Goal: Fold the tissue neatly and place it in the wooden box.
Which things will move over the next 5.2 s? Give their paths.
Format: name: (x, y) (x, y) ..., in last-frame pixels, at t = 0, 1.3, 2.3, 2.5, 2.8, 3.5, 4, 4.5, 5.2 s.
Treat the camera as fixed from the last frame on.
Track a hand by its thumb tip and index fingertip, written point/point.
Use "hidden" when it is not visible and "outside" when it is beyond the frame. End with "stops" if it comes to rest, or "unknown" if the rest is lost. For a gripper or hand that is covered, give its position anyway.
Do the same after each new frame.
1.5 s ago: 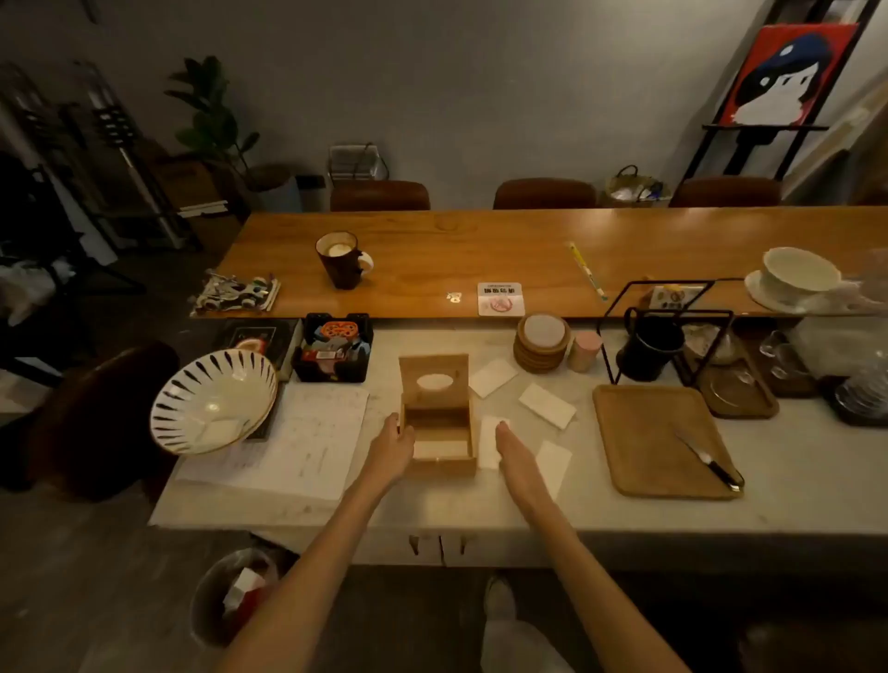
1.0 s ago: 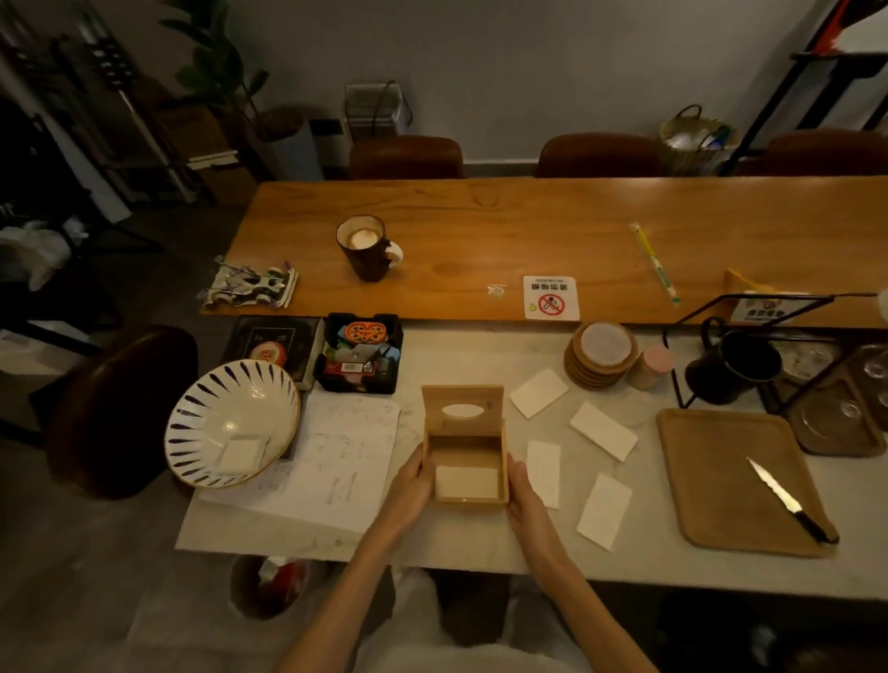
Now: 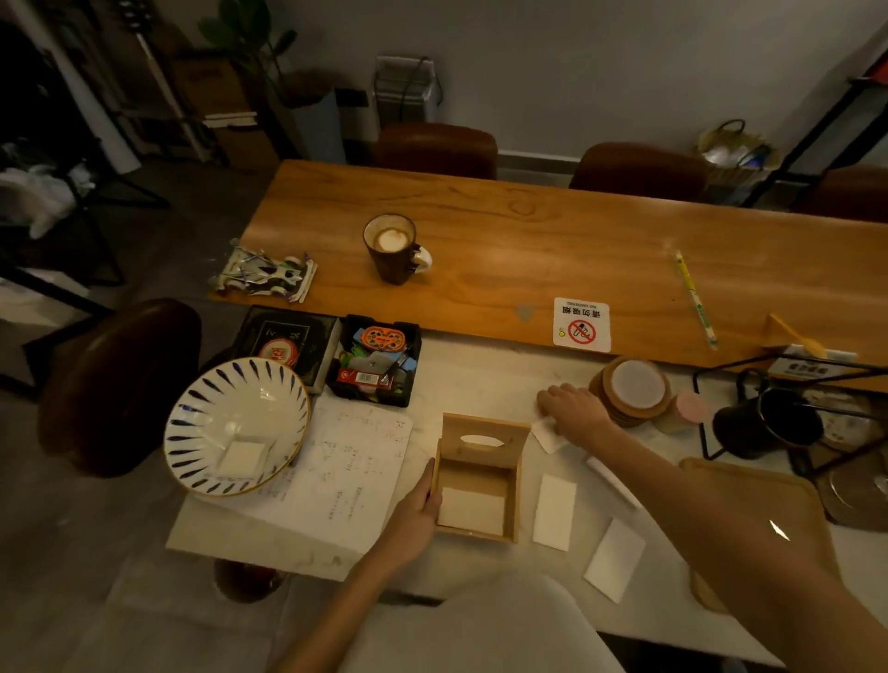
white folded tissue: (549, 434) (556, 510) (548, 495) (549, 495) (543, 497) (617, 524) (618, 513) (659, 500) (614, 549)
right hand: (557, 420)/(544, 404) (558, 507)/(574, 511) (548, 492)/(560, 493) (550, 493)/(559, 492) (547, 495)/(568, 490) (623, 517)/(635, 515) (623, 506)/(634, 508) (663, 490)/(677, 491) (620, 545)/(638, 558)

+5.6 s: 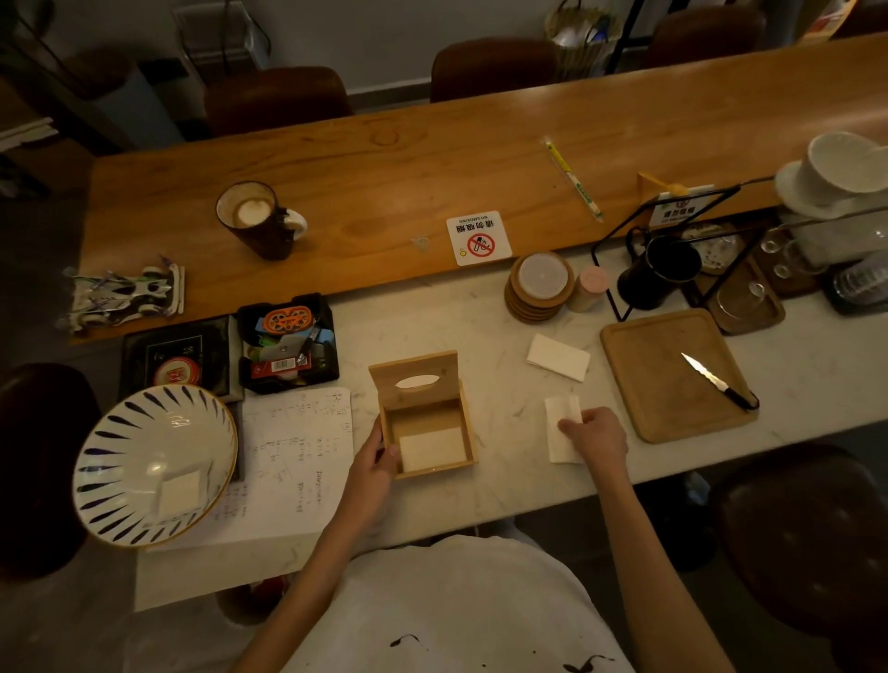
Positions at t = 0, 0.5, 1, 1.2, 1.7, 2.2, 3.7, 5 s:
white folded tissue: (563, 426) (549, 353) (544, 353) (553, 357) (569, 390) (552, 409) (550, 414) (551, 427)
left hand: (395, 442)/(391, 409) (396, 441)/(388, 407) (397, 439)/(383, 411) (382, 450)/(366, 419) (562, 399)/(561, 379) (545, 419)/(525, 383) (540, 431)/(528, 382) (533, 417)/(535, 391)
right hand: (562, 422)/(578, 421) (553, 362)/(552, 340) (551, 357)/(555, 336) (554, 357)/(559, 337) (582, 406)/(582, 370) (568, 417)/(579, 374) (551, 427)/(566, 372) (562, 426)/(544, 410)

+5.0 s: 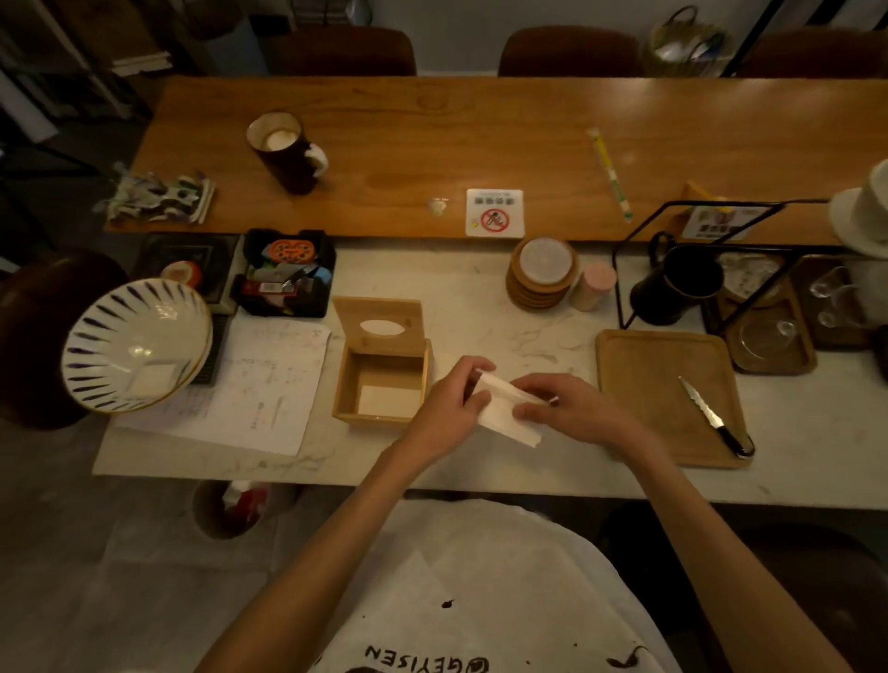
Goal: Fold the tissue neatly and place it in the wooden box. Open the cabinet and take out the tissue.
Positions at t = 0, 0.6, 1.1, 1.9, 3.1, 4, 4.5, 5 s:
white folded tissue: (506, 408) (380, 375) (381, 401) (372, 399) (393, 393) hidden hidden hidden
white cabinet door: hidden hidden hidden hidden hidden (324, 573) (344, 583) (274, 644)
left hand: (488, 391)/(496, 365) (358, 392)/(359, 357) (349, 406)/(352, 363) (351, 404)/(354, 364) (392, 484)/(357, 437) (349, 519)/(353, 504) (386, 516)/(382, 505) (208, 652)/(218, 632)
right hand: (516, 408)/(505, 389) (397, 382)/(380, 351) (389, 406)/(386, 396) (367, 396)/(377, 385) (426, 481)/(458, 431) (403, 497)/(430, 454) (434, 542)/(412, 524) (196, 627)/(200, 647)

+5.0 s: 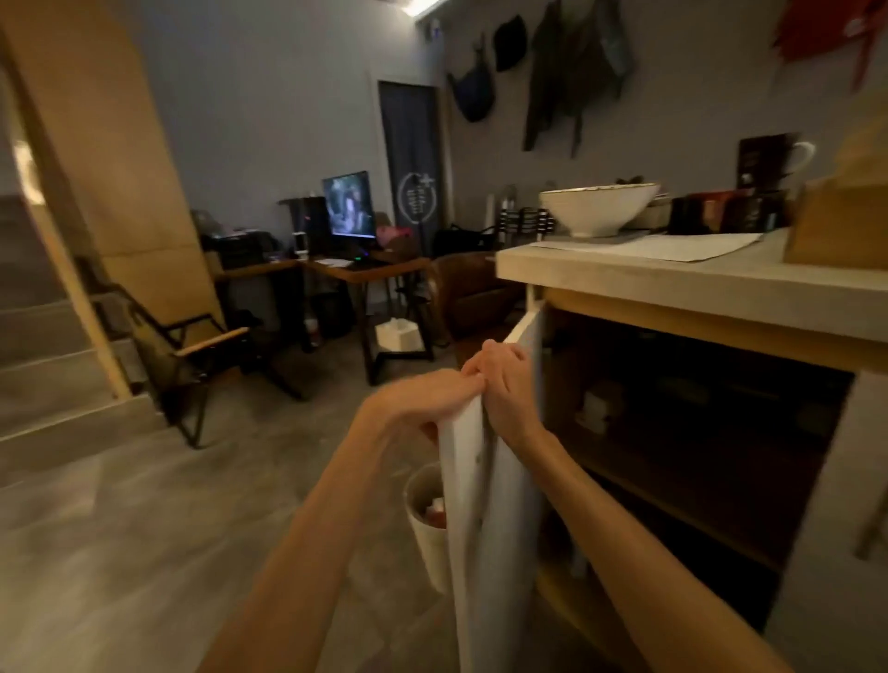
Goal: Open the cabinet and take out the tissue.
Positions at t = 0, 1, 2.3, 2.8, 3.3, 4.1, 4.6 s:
white cabinet door: (488, 500) (401, 425) (421, 409) (420, 425) (449, 464) (625, 490) (640, 450)
stack of white tissues: hidden (601, 393) (602, 387) (636, 451) (501, 347) (800, 292) outside
left hand: (479, 372)/(472, 405) (542, 321)/(526, 317) (540, 321)/(525, 309) (545, 324)/(520, 314) (409, 364)/(397, 362) (751, 428)/(661, 406) (833, 383)/(699, 383)
right hand: (490, 346)/(464, 382) (643, 395)/(648, 399) (599, 383)/(611, 393) (638, 463)/(642, 432) (494, 369)/(503, 334) (770, 284)/(803, 263) outside

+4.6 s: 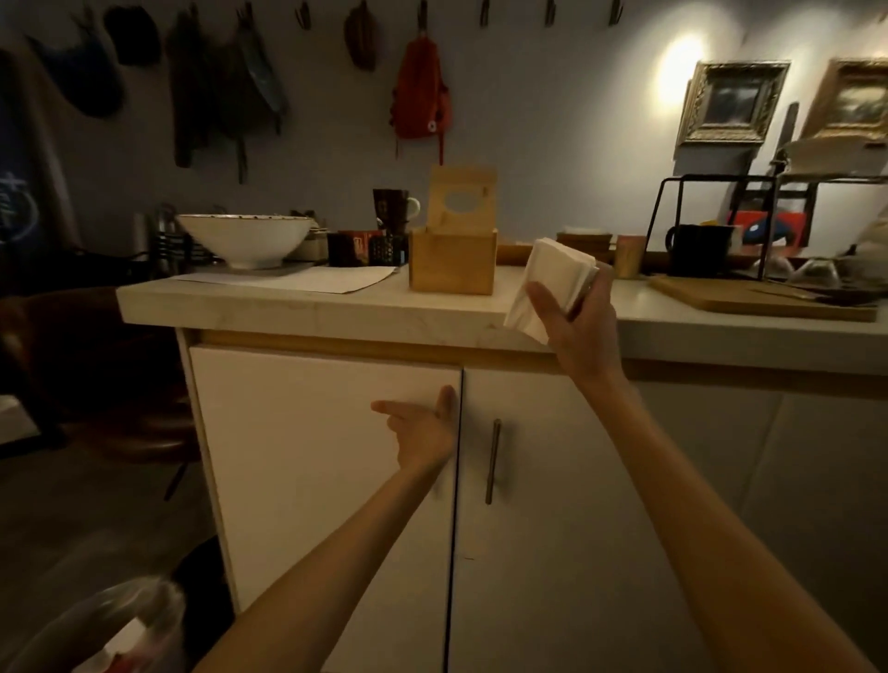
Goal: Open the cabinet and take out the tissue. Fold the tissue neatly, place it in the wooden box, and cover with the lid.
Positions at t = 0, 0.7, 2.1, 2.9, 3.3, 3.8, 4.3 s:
white cabinet door: (326, 493) (313, 427) hidden hidden hidden hidden hidden
stack of white tissues: (551, 289) (540, 256) (603, 252) (589, 265) (593, 267) (587, 279) (588, 286)
left hand: (452, 383)/(370, 404) (462, 392)/(445, 415) (592, 272)/(582, 259) (584, 290)/(555, 267) (577, 294)/(569, 274) (576, 303)/(567, 286) (567, 307)/(566, 293)
right hand: (532, 284)/(573, 262) (527, 267)/(557, 280) (605, 267)/(627, 263) (609, 289)/(607, 265) (609, 279)/(601, 272) (605, 301)/(584, 280) (604, 302)/(592, 294)

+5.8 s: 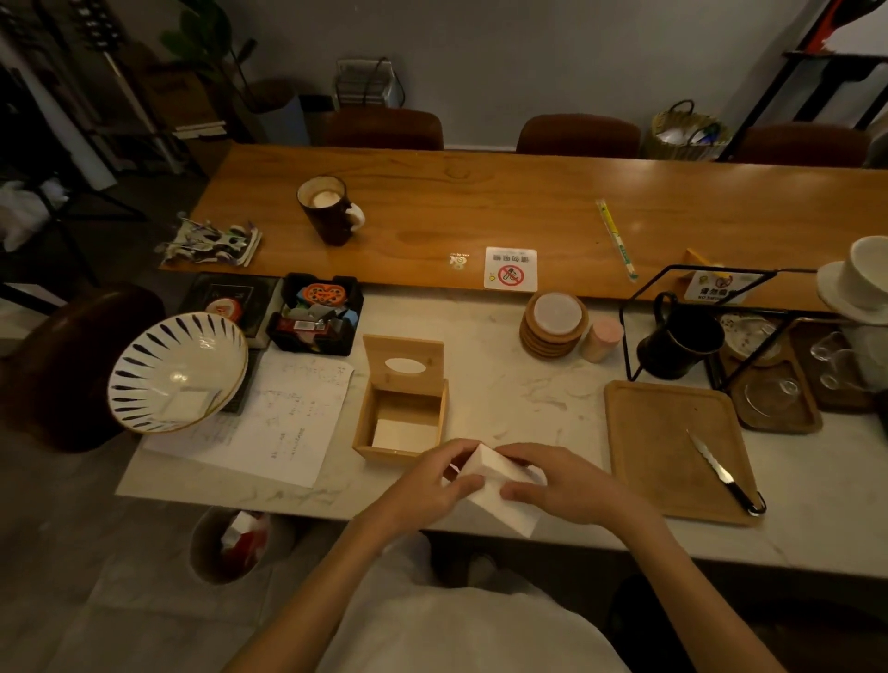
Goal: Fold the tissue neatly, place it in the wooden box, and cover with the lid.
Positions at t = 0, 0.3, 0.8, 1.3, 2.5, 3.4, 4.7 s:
stack of white tissues: (499, 488) (449, 411) (398, 430) (403, 435) (410, 440) stops
left hand: (488, 475)/(491, 444) (366, 388)/(369, 372) (362, 439)/(378, 401) (362, 440)/(378, 401) (386, 445)/(391, 430) (387, 456)/(400, 437) (392, 455)/(407, 418)
right hand: (497, 487)/(487, 449) (451, 422)/(455, 387) (404, 423)/(394, 408) (404, 427)/(396, 411) (390, 446)/(398, 428) (432, 447)/(430, 417) (432, 455)/(430, 411)

